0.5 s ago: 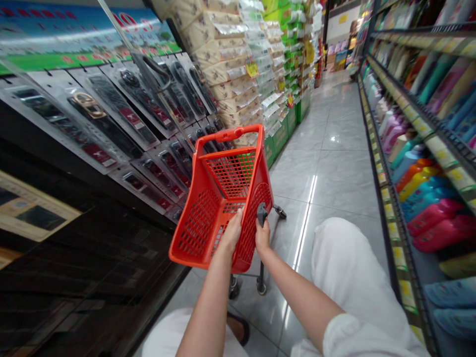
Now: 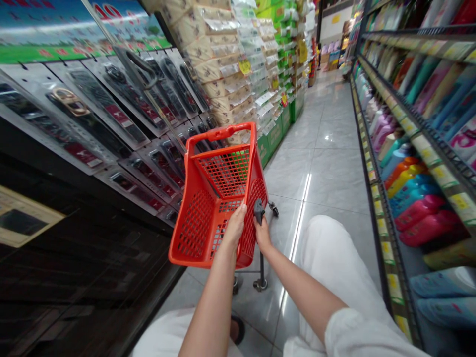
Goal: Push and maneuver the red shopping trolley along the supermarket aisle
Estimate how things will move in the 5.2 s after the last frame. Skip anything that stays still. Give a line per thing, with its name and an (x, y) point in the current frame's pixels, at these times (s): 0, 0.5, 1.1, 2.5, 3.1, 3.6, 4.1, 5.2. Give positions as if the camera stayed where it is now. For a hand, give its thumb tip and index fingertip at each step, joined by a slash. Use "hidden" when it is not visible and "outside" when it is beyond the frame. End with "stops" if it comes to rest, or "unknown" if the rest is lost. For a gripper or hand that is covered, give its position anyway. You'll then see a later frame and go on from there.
dark gray cloth: (259, 209) (254, 231) (246, 233) (242, 193) (232, 256) (244, 215) (243, 221) (245, 224)
left hand: (248, 204)/(252, 199) (239, 203)/(247, 203) (234, 213)/(246, 221) (225, 213)/(244, 215) (222, 210)/(244, 215) (226, 210)/(244, 213) (234, 209)/(244, 219) (239, 211)/(249, 216)
right hand: (253, 212)/(255, 204) (246, 240)/(249, 227) (241, 241)/(247, 226) (241, 201)/(241, 193) (239, 264)/(226, 251) (246, 223)/(240, 209) (247, 232)/(238, 215) (242, 234)/(243, 218)

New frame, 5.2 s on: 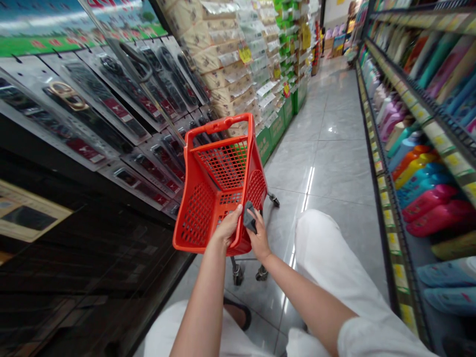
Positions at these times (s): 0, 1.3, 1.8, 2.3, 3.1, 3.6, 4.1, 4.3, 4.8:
dark gray cloth: (249, 216) (259, 213) (268, 212) (267, 203) (265, 208) (275, 215) (273, 212) (281, 223) (279, 221)
left hand: (243, 204)/(253, 209) (238, 251)/(231, 249) (250, 230)/(239, 239) (254, 221)/(244, 231) (259, 220)/(249, 227) (239, 226)/(230, 239) (240, 224)/(231, 238) (242, 224)/(232, 237) (245, 225)/(237, 237)
right hand: (246, 226)/(247, 210) (255, 218)/(257, 204) (266, 214)/(265, 203) (262, 203)/(261, 191) (266, 218)/(257, 205) (271, 205)/(270, 200) (271, 202)/(270, 196) (280, 212)/(278, 209) (276, 210)/(273, 205)

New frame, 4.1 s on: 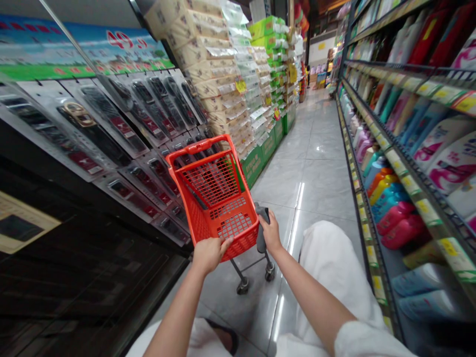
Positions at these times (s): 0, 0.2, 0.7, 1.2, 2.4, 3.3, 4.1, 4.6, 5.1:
red shopping trolley: (218, 202) (220, 202) (219, 201) (225, 209) (218, 205) (218, 203) (215, 201) stops
dark gray cloth: (262, 225) (270, 236) (268, 234) (277, 235) (272, 233) (274, 231) (269, 203) (268, 209) (274, 206)
left hand: (231, 237)/(221, 251) (232, 236)/(223, 250) (236, 237)/(227, 250) (249, 250)/(239, 265) (248, 236)/(241, 252) (249, 231)/(241, 246) (248, 222)/(246, 242) unknown
right hand: (260, 215)/(259, 210) (268, 226)/(267, 223) (265, 223)/(263, 219) (273, 225)/(271, 225) (273, 222)/(271, 218) (269, 220)/(268, 217) (270, 211)/(263, 201) (270, 221)/(261, 209) (273, 196)/(272, 194)

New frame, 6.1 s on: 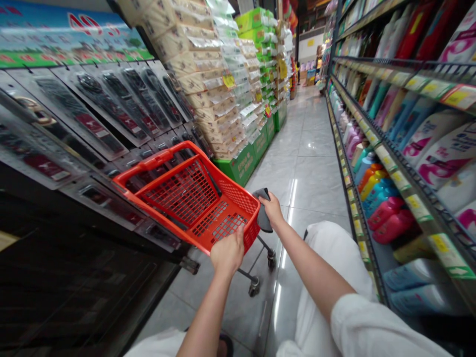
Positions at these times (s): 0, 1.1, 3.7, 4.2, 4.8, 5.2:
red shopping trolley: (199, 205) (200, 204) (200, 217) (199, 231) (162, 245) (159, 247)
dark gray cloth: (263, 208) (260, 239) hidden (289, 217) (264, 213) (259, 219)
left hand: (242, 228)/(239, 246) (248, 228)/(245, 235) (236, 245)/(224, 252) (262, 257)/(251, 269) (240, 255)/(232, 264) (234, 253)/(225, 263)
right hand: (260, 197)/(258, 195) (260, 224)/(261, 211) unknown

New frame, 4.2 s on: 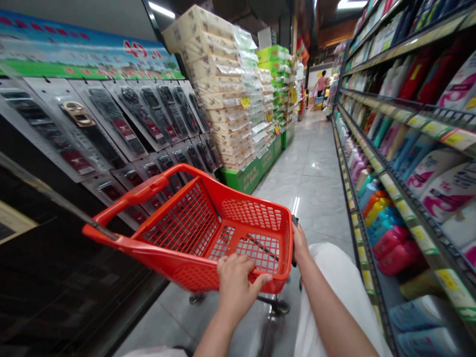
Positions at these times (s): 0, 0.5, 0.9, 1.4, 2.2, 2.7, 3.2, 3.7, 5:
red shopping trolley: (208, 236) (173, 245) (171, 247) (178, 244) (166, 248) (171, 241) (161, 251) (169, 255) (183, 246)
dark gray cloth: (295, 233) (270, 226) (265, 232) (265, 238) (265, 249) (259, 230) (260, 222) (264, 247) (261, 231)
left hand: (267, 270)/(255, 281) (246, 265)/(236, 274) (240, 263)/(229, 272) (257, 252)/(253, 255) (255, 252)/(252, 251) (251, 254)/(249, 258) (253, 258)/(251, 253) (253, 256)/(247, 257) (255, 255)/(247, 260)
right hand: (288, 220)/(286, 220) (268, 216)/(265, 213) (262, 223)/(260, 217) unknown

